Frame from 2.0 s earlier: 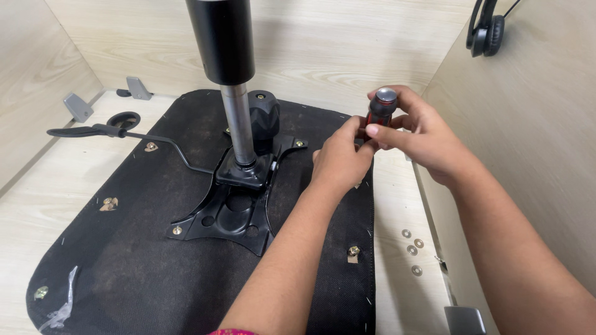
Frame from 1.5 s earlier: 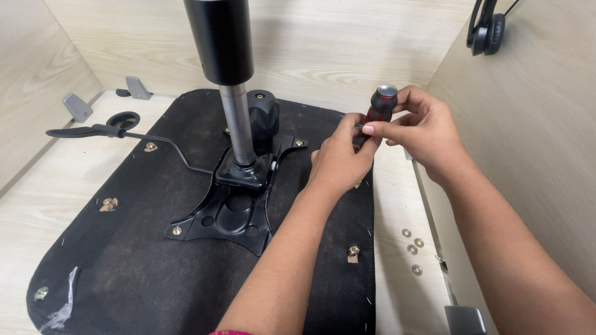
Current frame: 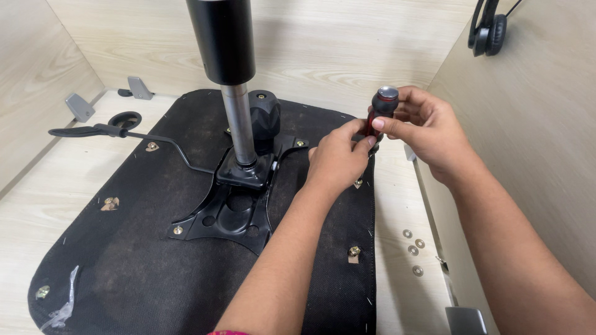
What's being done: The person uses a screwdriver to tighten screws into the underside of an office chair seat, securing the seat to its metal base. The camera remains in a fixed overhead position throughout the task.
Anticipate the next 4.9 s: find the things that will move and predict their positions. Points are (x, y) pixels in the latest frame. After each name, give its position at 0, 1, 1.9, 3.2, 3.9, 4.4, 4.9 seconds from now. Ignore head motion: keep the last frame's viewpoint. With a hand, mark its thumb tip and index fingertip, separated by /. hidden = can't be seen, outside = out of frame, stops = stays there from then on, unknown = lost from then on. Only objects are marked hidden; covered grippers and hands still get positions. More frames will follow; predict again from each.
left hand: (371, 141)/(370, 131) (380, 139)/(373, 119) (376, 140)/(368, 121) (384, 140)/(382, 128) (372, 140)/(373, 133) (373, 137)/(368, 126) (389, 144)/(380, 136)
right hand: (376, 123)/(379, 104) (366, 132)/(390, 110) (370, 134)/(388, 118) (377, 131)/(377, 115) (377, 134)/(373, 113) (373, 126)/(374, 101) (371, 133)/(394, 116)

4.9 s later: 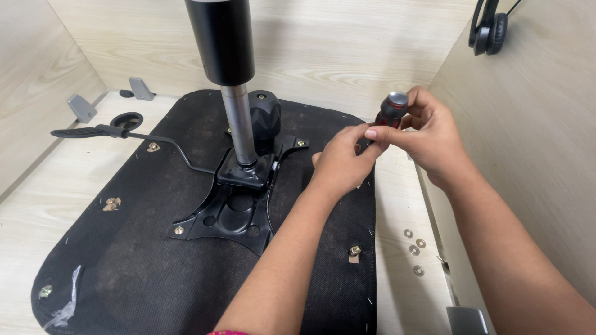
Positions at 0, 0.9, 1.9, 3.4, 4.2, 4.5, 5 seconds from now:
black and red screwdriver: (387, 118) (376, 117) (372, 120) (379, 120) (382, 119) (382, 117) (387, 119)
left hand: (389, 144)/(380, 135) (375, 143)/(365, 124) (375, 145)/(371, 135) (374, 143)/(371, 133) (375, 142)/(370, 126) (374, 136)/(374, 122) (382, 142)/(376, 129)
right hand: (371, 133)/(393, 115) (362, 135)/(382, 117) (365, 138)/(373, 113) (358, 134)/(383, 117) (362, 134)/(384, 114) (372, 130)/(370, 108) (373, 125)/(373, 105)

